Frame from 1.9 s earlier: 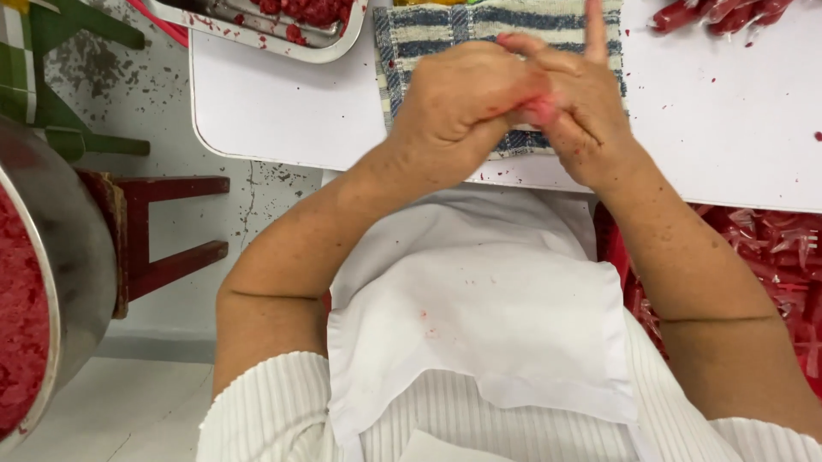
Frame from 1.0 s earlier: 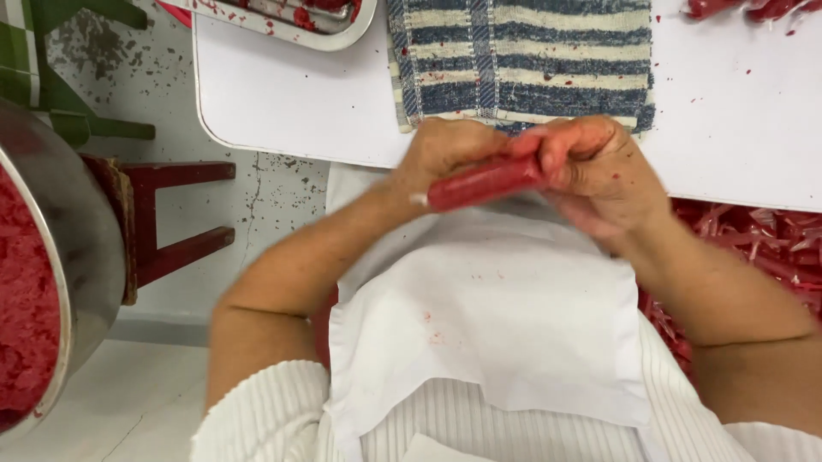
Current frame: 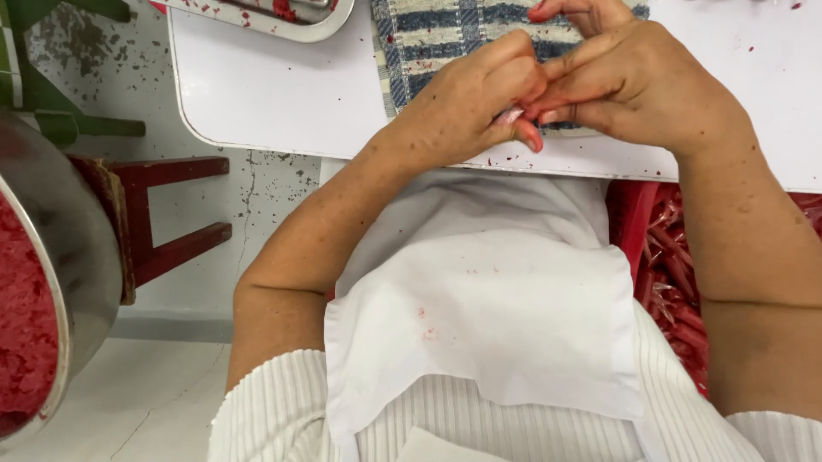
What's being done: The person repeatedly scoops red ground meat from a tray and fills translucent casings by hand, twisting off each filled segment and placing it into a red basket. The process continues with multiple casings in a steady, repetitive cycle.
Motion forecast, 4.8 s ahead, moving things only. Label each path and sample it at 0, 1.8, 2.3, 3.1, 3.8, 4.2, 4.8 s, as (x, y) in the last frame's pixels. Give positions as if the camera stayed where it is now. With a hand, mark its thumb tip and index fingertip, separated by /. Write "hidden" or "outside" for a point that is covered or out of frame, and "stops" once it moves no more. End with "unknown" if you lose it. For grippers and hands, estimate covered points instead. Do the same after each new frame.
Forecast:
red meat-filled casing: hidden outside (600, 42) (547, 87) (478, 119) (438, 167) (303, 215)
left hand: (555, 138)/(522, 103) (575, 43)/(591, 15) (610, 79)/outside (544, 113)/(513, 117) (511, 147)/(468, 138) (458, 206)/(409, 196) (325, 227)/(301, 234)
right hand: (543, 123)/(530, 114) outside outside (586, 83)/outside (515, 70)/(521, 110) (499, 131)/(525, 106) outside

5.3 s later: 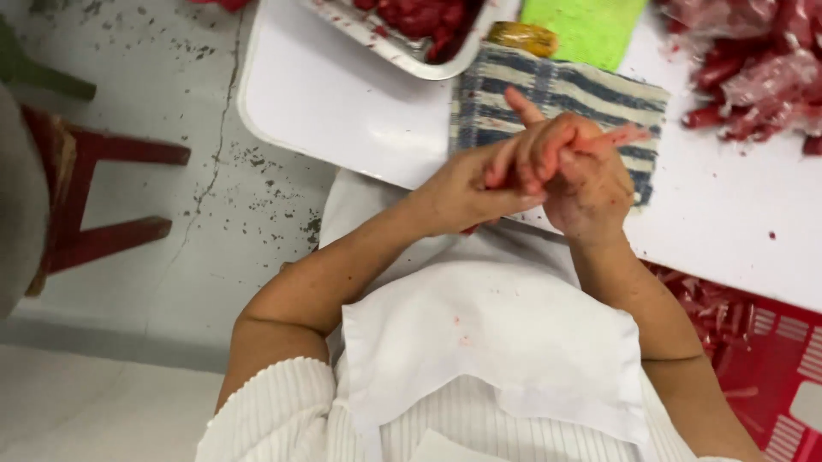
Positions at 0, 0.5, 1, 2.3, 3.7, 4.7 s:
red meat-filled casing: (495, 205) (564, 146) (590, 122) (548, 283) (625, 166) (624, 161)
left hand: (541, 198)/(526, 186) (599, 85)/(606, 82) (497, 150)/(499, 96) (528, 234)/(537, 251) (589, 117)/(596, 108) unknown
right hand: (557, 154)/(546, 174) (669, 118)/(644, 131) (566, 147)/(543, 160) (597, 282)/(590, 277) (657, 178)/(667, 177) (644, 178)/(643, 177)

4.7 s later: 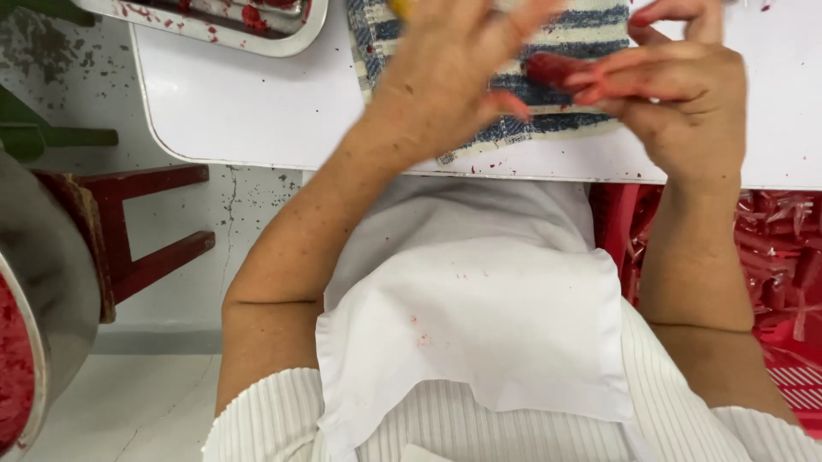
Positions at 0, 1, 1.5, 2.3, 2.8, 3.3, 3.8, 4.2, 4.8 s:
red meat-filled casing: (559, 71) (551, 68) (625, 197) hidden hidden hidden hidden hidden hidden
red meat-filled casing: hidden hidden hidden (710, 15) (539, 133) (498, 135) (436, 149) (419, 184) (290, 241)
right hand: (588, 85)/(587, 84) (533, 50)/(589, 17) (632, 195)/(622, 202) outside (663, 34)/(609, 56) (514, 151)/(534, 70) (470, 117)/(483, 138) (448, 157)/(474, 141) outside

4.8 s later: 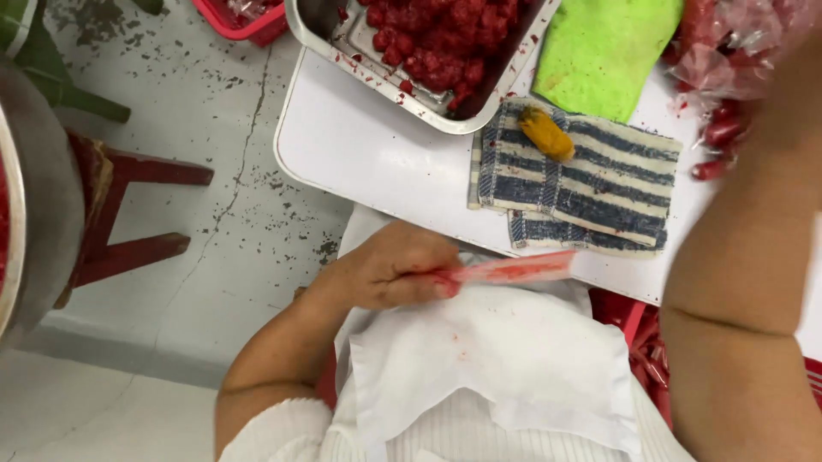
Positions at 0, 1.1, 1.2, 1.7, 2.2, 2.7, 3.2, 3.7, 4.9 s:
red meat-filled casing: (437, 276) (657, 253) (653, 248) (646, 248) (599, 209) (615, 195) (615, 226) (598, 232) (630, 295)
right hand: (707, 66)/(688, 73) (680, 239)/(676, 261) (664, 230)/(658, 252) (652, 235)/(617, 229) (565, 249)/(554, 243) (644, 214)/(644, 217) (629, 215)/(616, 227) (610, 211)/(611, 207) (631, 258)/(590, 269)

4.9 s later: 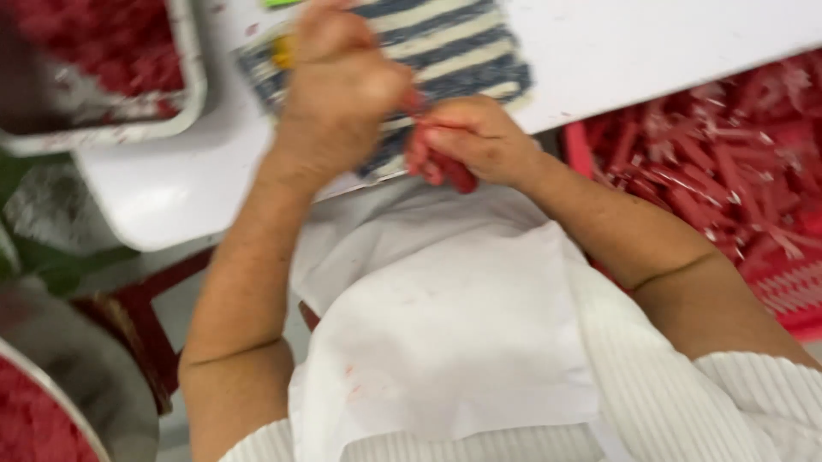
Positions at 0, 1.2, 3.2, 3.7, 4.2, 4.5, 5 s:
red meat-filled casing: hidden hidden (343, 173) (231, 225) (323, 86) (348, 106) (384, 138)
left hand: (424, 80)/(417, 94) (413, 41)/outside (330, 202)/(334, 178) (228, 195)/(240, 224) (296, 102)/(287, 28) (317, 52)/(364, 40) (373, 37)/(407, 45)

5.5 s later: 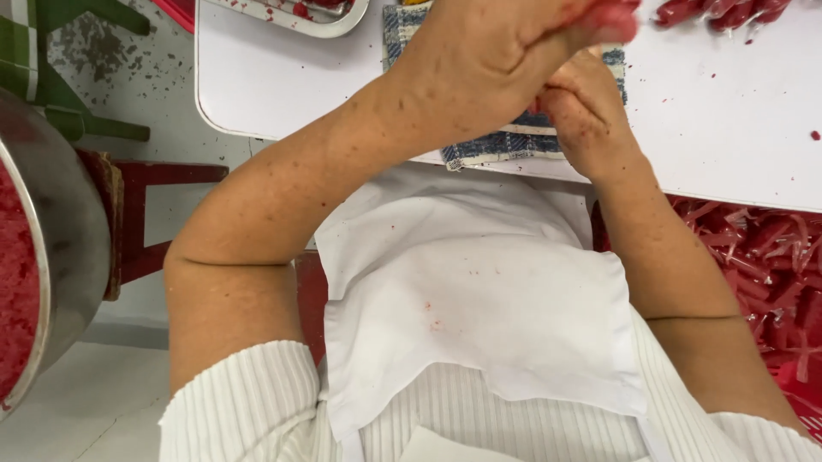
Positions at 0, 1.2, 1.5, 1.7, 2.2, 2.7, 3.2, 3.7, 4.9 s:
red meat-filled casing: (539, 105) (472, 69) (502, 62) (503, 96) (517, 115) (547, 89) (564, 174) hidden hidden
left hand: (570, 34)/(589, 37) (509, 97)/(515, 117) (503, 100)/(498, 122) (500, 110)/(494, 127) (537, 137)/(507, 106) (553, 79)/(567, 64) (545, 85)/(553, 100) (526, 110)/(539, 100) (556, 137)/(556, 124)
right hand: (547, 102)/(539, 113) (527, 71)/(528, 62) (510, 82)/(510, 80) (533, 98)/(520, 121) (532, 117)/(513, 108) (542, 88)/(576, 40) (567, 172)/(539, 174) outside (675, 81)/(681, 13)

